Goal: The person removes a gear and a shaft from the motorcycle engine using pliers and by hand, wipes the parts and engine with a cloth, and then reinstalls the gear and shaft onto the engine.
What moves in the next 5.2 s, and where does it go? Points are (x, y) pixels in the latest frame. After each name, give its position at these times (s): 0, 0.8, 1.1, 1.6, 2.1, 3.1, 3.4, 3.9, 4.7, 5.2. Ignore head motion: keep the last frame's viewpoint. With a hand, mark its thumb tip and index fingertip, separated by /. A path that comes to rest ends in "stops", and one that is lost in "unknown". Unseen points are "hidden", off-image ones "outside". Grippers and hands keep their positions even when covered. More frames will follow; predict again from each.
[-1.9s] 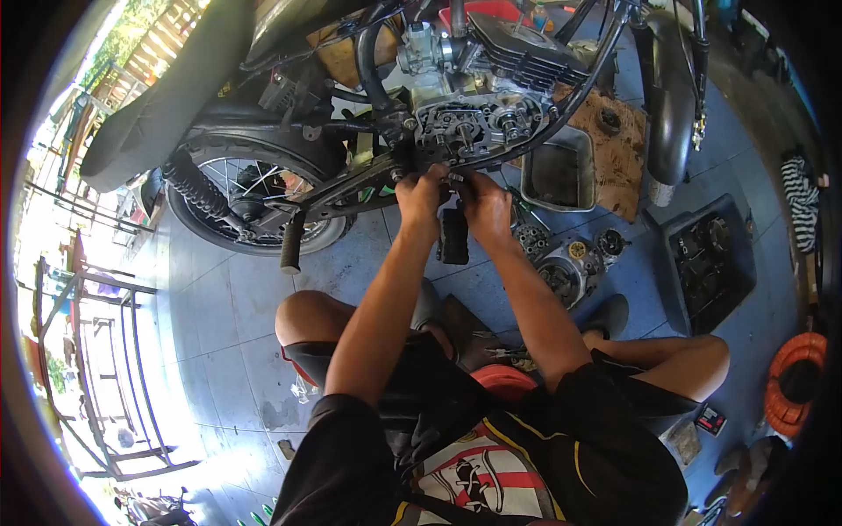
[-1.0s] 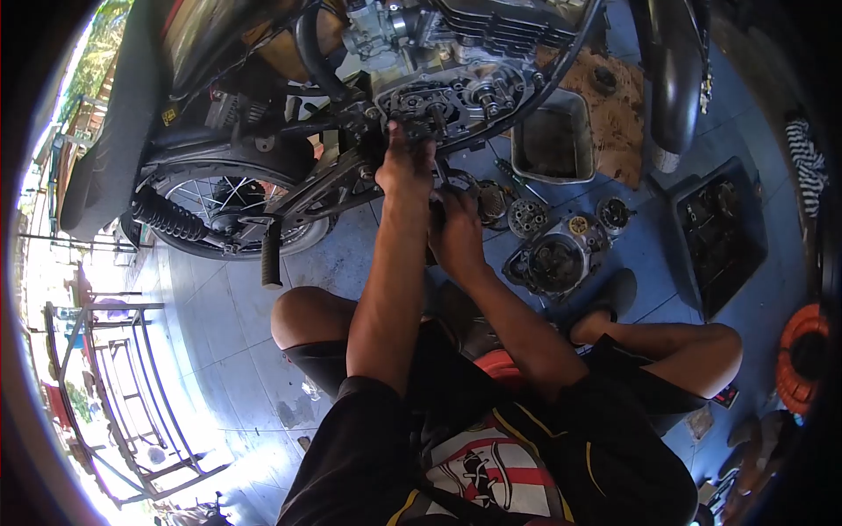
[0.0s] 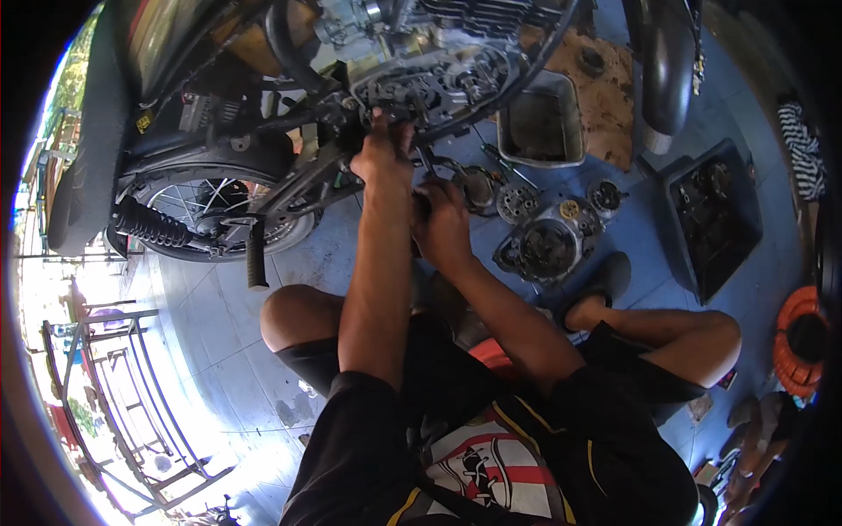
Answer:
left hand: (377, 108)/(381, 118) (434, 161)/(417, 162) (434, 158)/(423, 156) (431, 161)/(424, 148) (426, 161)/(417, 156) (431, 162)/(426, 153) (435, 163)/(432, 151) (423, 162)/(415, 150) (435, 160)/(423, 151) (432, 160)/(422, 151)
right hand: (416, 199)/(423, 189) (554, 242)/(549, 233) (537, 248)/(531, 238) (559, 225)/(557, 221) (561, 229)/(558, 224) (541, 249)/(536, 244) (542, 250)/(538, 246) (548, 257)/(543, 252) (532, 257)/(531, 252) (540, 241)/(546, 238)

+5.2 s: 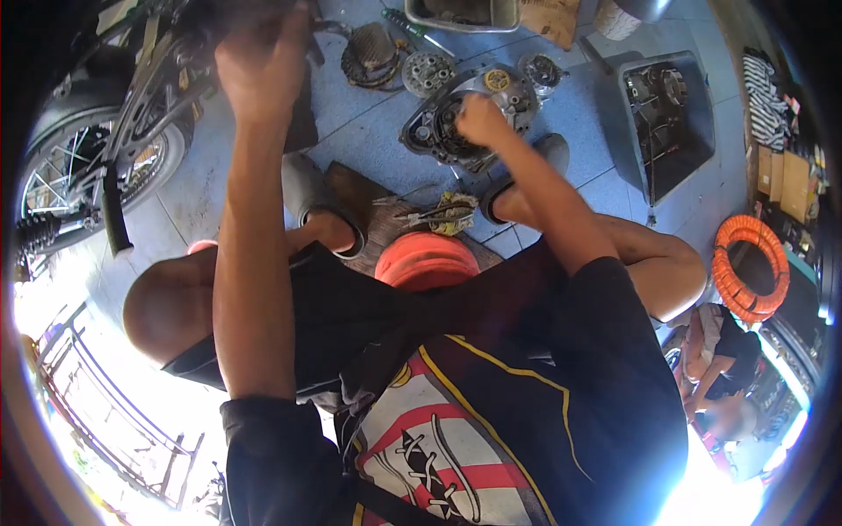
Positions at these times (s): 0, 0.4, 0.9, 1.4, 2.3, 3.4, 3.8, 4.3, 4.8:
long-nose circlip pliers: (434, 216) (434, 216) (434, 216) (434, 216) (424, 217) (418, 223) (402, 217) (370, 205) (383, 206)
small metal circlip: hidden hidden (505, 41) (466, 93) hidden hidden hidden hidden hidden
left hand: (296, 9)/(284, 3) (298, 12)/(284, 19) (305, 3)/(293, 6) (474, 74)/(469, 58) (96, 47)/(117, 16) unknown
right hand: (460, 117)/(468, 113) (471, 128)/(478, 136) (507, 43)/(511, 43) (485, 72)/(490, 45) (440, 226)/(439, 211) (426, 233)/(423, 220) (408, 233)/(409, 217) (398, 252)/(375, 222) (409, 261)/(382, 219)

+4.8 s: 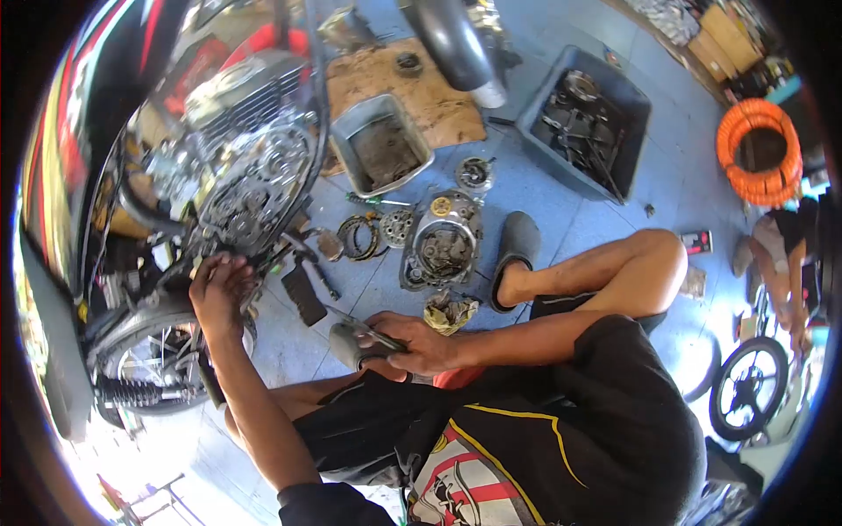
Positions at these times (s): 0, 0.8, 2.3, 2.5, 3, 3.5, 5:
long-nose circlip pliers: (371, 334) (495, 308) (560, 248) (548, 268) (523, 304) (515, 305) (484, 260)
left hand: (226, 260)/(228, 254) (251, 264)/(252, 258) (259, 288)/(248, 273) (263, 273)/(259, 274) (428, 310)/(424, 298) (443, 276)/(444, 275) (406, 244)/(409, 235)
right hand: (396, 360)/(366, 340) (538, 335)/(521, 310) (587, 248)/(582, 228) (576, 271)/(567, 251) (556, 301)/(551, 283) (550, 318)/(546, 296) (544, 285)/(519, 257)

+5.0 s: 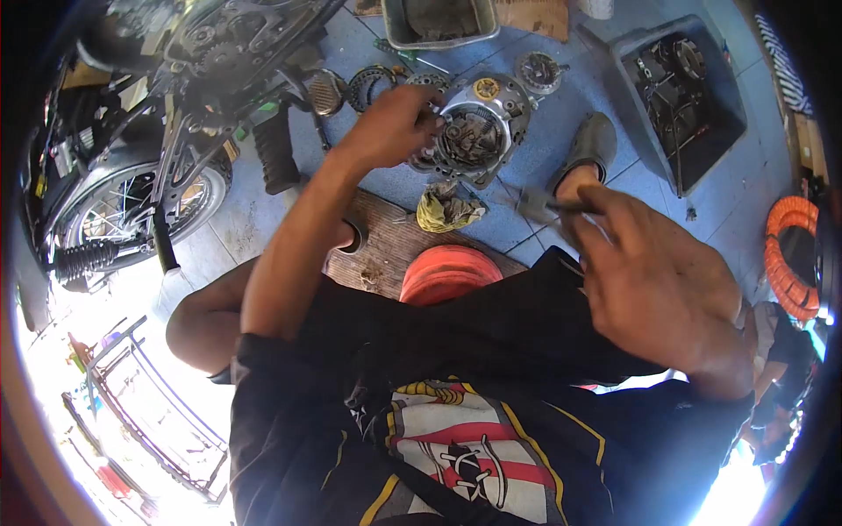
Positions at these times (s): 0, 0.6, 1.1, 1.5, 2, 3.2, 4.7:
long-nose circlip pliers: (542, 208) (322, 268) (229, 247) (236, 240) (245, 227) (242, 227) (230, 115)
small metal circlip: (438, 116) (219, 186) (188, 189) (181, 194) (187, 184) (187, 186) (207, 82)
left hand: (431, 121)/(438, 111) (196, 192)/(213, 178) (177, 199)/(190, 184) (176, 200)/(189, 184) (181, 188)/(194, 178) (184, 196)/(192, 181) (215, 81)/(219, 74)
right hand: (596, 273)/(583, 219) (387, 362)/(323, 273) (296, 353)/(245, 261) (305, 345)/(252, 255) (314, 319)/(258, 247) (298, 315)/(255, 243) (248, 147)/(239, 133)

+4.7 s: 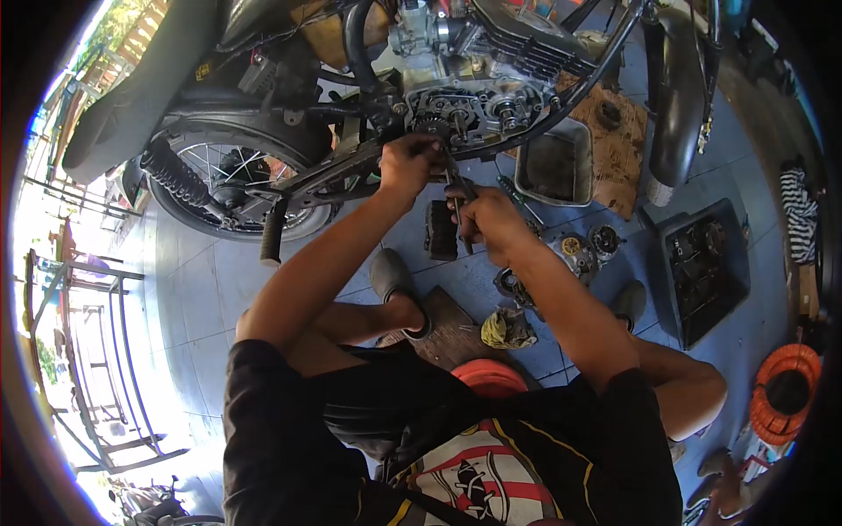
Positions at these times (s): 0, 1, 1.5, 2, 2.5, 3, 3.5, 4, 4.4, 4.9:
long-nose circlip pliers: (455, 184) (451, 168) (448, 163) (446, 162) (445, 159) (445, 164) (449, 165) (498, 201) (636, 254) (627, 250)
left hand: (438, 148)/(439, 144) (430, 133)/(429, 137) (427, 139)/(429, 138) (429, 147)/(425, 137) (418, 132)/(413, 127) (418, 132)/(412, 131) (416, 136)/(411, 133) (423, 139)/(418, 126) (434, 145)/(425, 120) (425, 143)/(435, 120)
right hand: (461, 216)/(448, 200) (445, 193)/(446, 194) (441, 190)/(447, 192) (437, 191)/(438, 195) (439, 189)/(440, 195) (440, 186)/(434, 183) (452, 181)/(424, 164) (504, 244)/(480, 218) (644, 300)/(620, 260) (646, 299)/(617, 254)

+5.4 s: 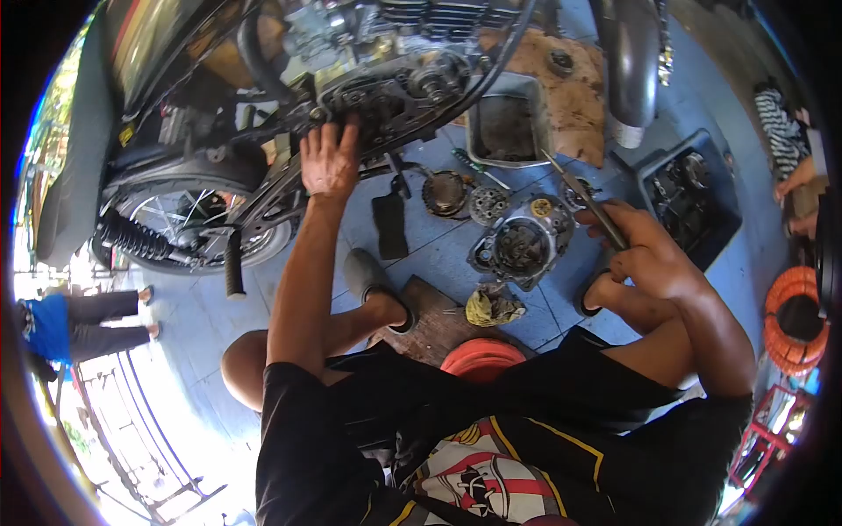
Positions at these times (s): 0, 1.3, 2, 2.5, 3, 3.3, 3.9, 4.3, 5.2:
long-nose circlip pliers: (589, 205) (613, 343) (613, 343) (613, 343) (613, 343) (613, 343) (613, 343) (613, 343) hidden
shaft with toothed gear: (576, 192) (576, 192) (576, 192) (576, 193) (602, 182) (606, 247) (607, 284) (654, 265) (525, 256)
thin metal washer: hidden hidden hidden hidden hidden (581, 208) (522, 248) (521, 242) hidden
left hand: (354, 144)/(353, 115) (407, 236)/(392, 200) (449, 235)/(447, 202) (439, 227)/(439, 206) (438, 238)/(434, 213) (527, 258)/(517, 215) (515, 246)/(516, 243) (518, 237)/(514, 240) (560, 293)/(502, 225)
right hand: (619, 267)/(584, 222) (719, 243)/(713, 253) (680, 226)/(682, 202) (586, 207)/(586, 183) (601, 198)/(609, 164) (597, 273)/(612, 217) (609, 315)/(615, 262) (647, 291)/(664, 248) (533, 283)/(545, 227)

